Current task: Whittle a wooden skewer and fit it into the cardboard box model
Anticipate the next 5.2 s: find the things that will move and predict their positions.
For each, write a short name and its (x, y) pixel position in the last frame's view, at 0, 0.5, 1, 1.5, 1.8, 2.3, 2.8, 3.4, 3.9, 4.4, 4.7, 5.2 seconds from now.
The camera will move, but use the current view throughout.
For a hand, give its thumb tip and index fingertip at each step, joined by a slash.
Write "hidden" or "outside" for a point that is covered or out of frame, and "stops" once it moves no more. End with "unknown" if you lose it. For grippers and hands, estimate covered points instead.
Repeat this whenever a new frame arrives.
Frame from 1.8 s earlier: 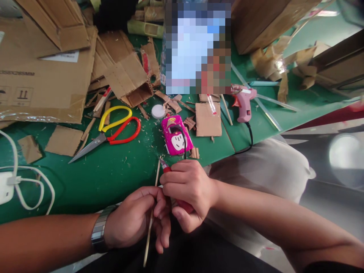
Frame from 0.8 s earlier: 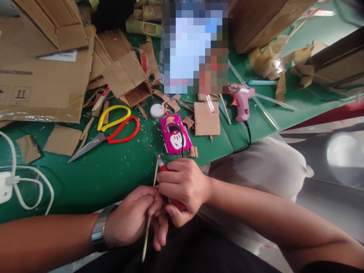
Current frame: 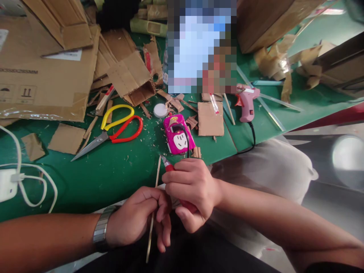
red utility knife: (179, 188) (176, 189) (177, 184) (177, 189) (175, 188) (172, 184) (181, 187) (175, 187) (174, 186) (174, 182) (176, 187) (172, 185)
left hand: (165, 201)/(159, 216) (169, 202)/(162, 219) (166, 200)/(159, 216) (165, 199)/(159, 215) (166, 199)/(160, 216) (166, 203)/(159, 225) (162, 196)/(152, 211) (158, 213)/(156, 214) (159, 212)/(155, 217) (158, 210)/(156, 219) (154, 196)/(149, 212) (150, 194)/(140, 214)
right hand: (174, 212)/(175, 200) (168, 210)/(175, 200) (173, 208)/(174, 197) (170, 213)/(173, 202) (167, 212)/(171, 199) (165, 205)/(170, 196) (177, 211)/(172, 199) (169, 212)/(175, 200) (166, 210)/(174, 197) (167, 206)/(172, 194) (172, 213)/(172, 199) (165, 208)/(171, 196)

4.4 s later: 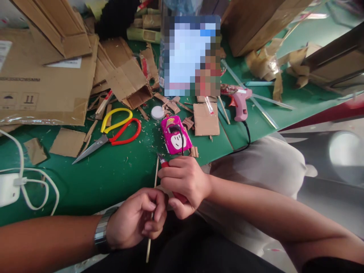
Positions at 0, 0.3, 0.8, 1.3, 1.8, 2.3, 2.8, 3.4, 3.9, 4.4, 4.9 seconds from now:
wooden skewer: (152, 210) (152, 205) (150, 209) (150, 214) (144, 194) (150, 209) (152, 207) (153, 207) (152, 209) (147, 199) (145, 199)
red utility knife: (173, 180) (174, 186) (170, 184) (168, 181) (176, 180) (173, 181) (181, 179) (182, 174) (182, 172) (194, 196) (168, 202)
left hand: (158, 208)/(156, 216) (153, 195)/(149, 210) (150, 192)/(140, 212) (151, 201)/(141, 219) (156, 209)/(146, 235) (161, 242)/(160, 239) (151, 190)/(157, 199) (154, 193)/(159, 200) (153, 192)/(158, 199) (152, 173)/(147, 184) (148, 169)/(154, 179)
right hand: (167, 204)/(171, 193) (171, 210)/(171, 198) (164, 205)/(170, 194) (160, 202)/(166, 191) (170, 217)/(164, 187) (155, 194)/(156, 189) (162, 183)/(157, 180) (165, 177)/(160, 172) (167, 178)/(163, 163) (212, 239)/(177, 204) (159, 236)/(154, 219)

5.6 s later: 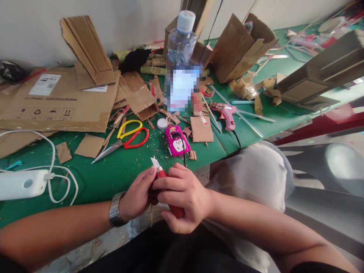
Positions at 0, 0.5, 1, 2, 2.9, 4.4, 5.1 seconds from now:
red utility knife: (169, 190) (170, 191) (168, 168) (166, 173) (176, 183) (174, 194) (172, 195)
left hand: (156, 166)/(156, 180) (161, 167)/(156, 184) (157, 162)/(153, 178) (154, 160)/(158, 162) (159, 165)/(162, 167) (161, 167)/(155, 182) (160, 169)/(157, 182)
right hand: (163, 216)/(160, 204) (166, 212)/(166, 207) (174, 179)/(164, 177) (165, 192)/(156, 190) (161, 195)/(163, 174) (162, 203)/(163, 201) (160, 207)/(162, 201)

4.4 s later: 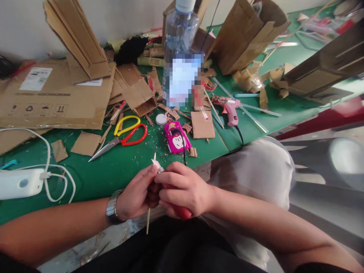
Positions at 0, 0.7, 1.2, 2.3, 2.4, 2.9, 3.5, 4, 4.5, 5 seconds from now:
right hand: (160, 202)/(162, 200) (159, 207)/(161, 200) (160, 201)/(154, 195) (160, 199)/(156, 195) (160, 199)/(155, 194) (160, 197)/(156, 192) (160, 196)/(155, 191) (158, 199)/(156, 190) (156, 206)/(157, 195) (157, 205)/(156, 198)

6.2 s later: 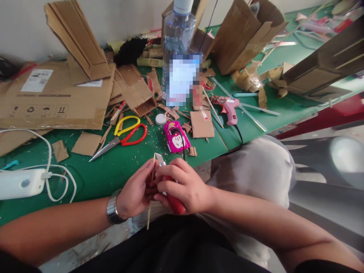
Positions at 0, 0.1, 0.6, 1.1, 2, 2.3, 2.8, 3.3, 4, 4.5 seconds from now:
red utility knife: (170, 188) (171, 189) (171, 194) (171, 196) (172, 194) (172, 195) (173, 199) (172, 189) (172, 194) (172, 193)
left hand: (157, 161)/(155, 173) (158, 161)/(156, 172) (159, 167)/(156, 180) (159, 168)/(154, 182) (157, 164)/(154, 178) (160, 168)/(156, 180) (160, 168)/(154, 186) (159, 165)/(160, 177) (160, 167)/(158, 179) (161, 167)/(158, 182)
right hand: (157, 198)/(157, 191) (156, 201)/(158, 192) (156, 210)/(157, 199) (156, 209)/(157, 200) (157, 213)/(160, 200) (156, 212)/(159, 201) (158, 216)/(161, 204) (157, 203)/(160, 194) (156, 210)/(161, 199) (156, 209)/(160, 199)

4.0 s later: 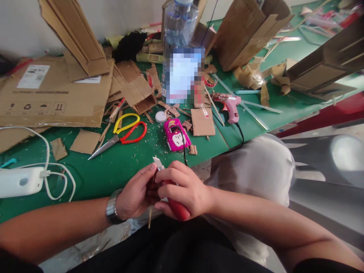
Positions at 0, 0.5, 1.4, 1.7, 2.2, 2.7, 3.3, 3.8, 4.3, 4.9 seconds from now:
red utility knife: (172, 193) (172, 192) (172, 197) (172, 196) (170, 186) (181, 186) (175, 197) (176, 195) (175, 192) (179, 191)
left hand: (160, 165)/(158, 177) (161, 166)/(158, 180) (158, 164)/(156, 182) (159, 164)/(153, 184) (157, 162)/(154, 179) (152, 157)/(154, 176) (159, 165)/(158, 180) (163, 167)/(154, 183) (164, 165)/(152, 180) (159, 164)/(157, 179)
right hand: (156, 209)/(161, 198) (156, 208)/(160, 198) (157, 217)/(160, 203) (157, 212)/(158, 201) (156, 200)/(158, 191) (167, 208)/(168, 190) (160, 218)/(161, 200) (162, 207)/(164, 199) (162, 200)/(164, 196) (163, 210)/(165, 196)

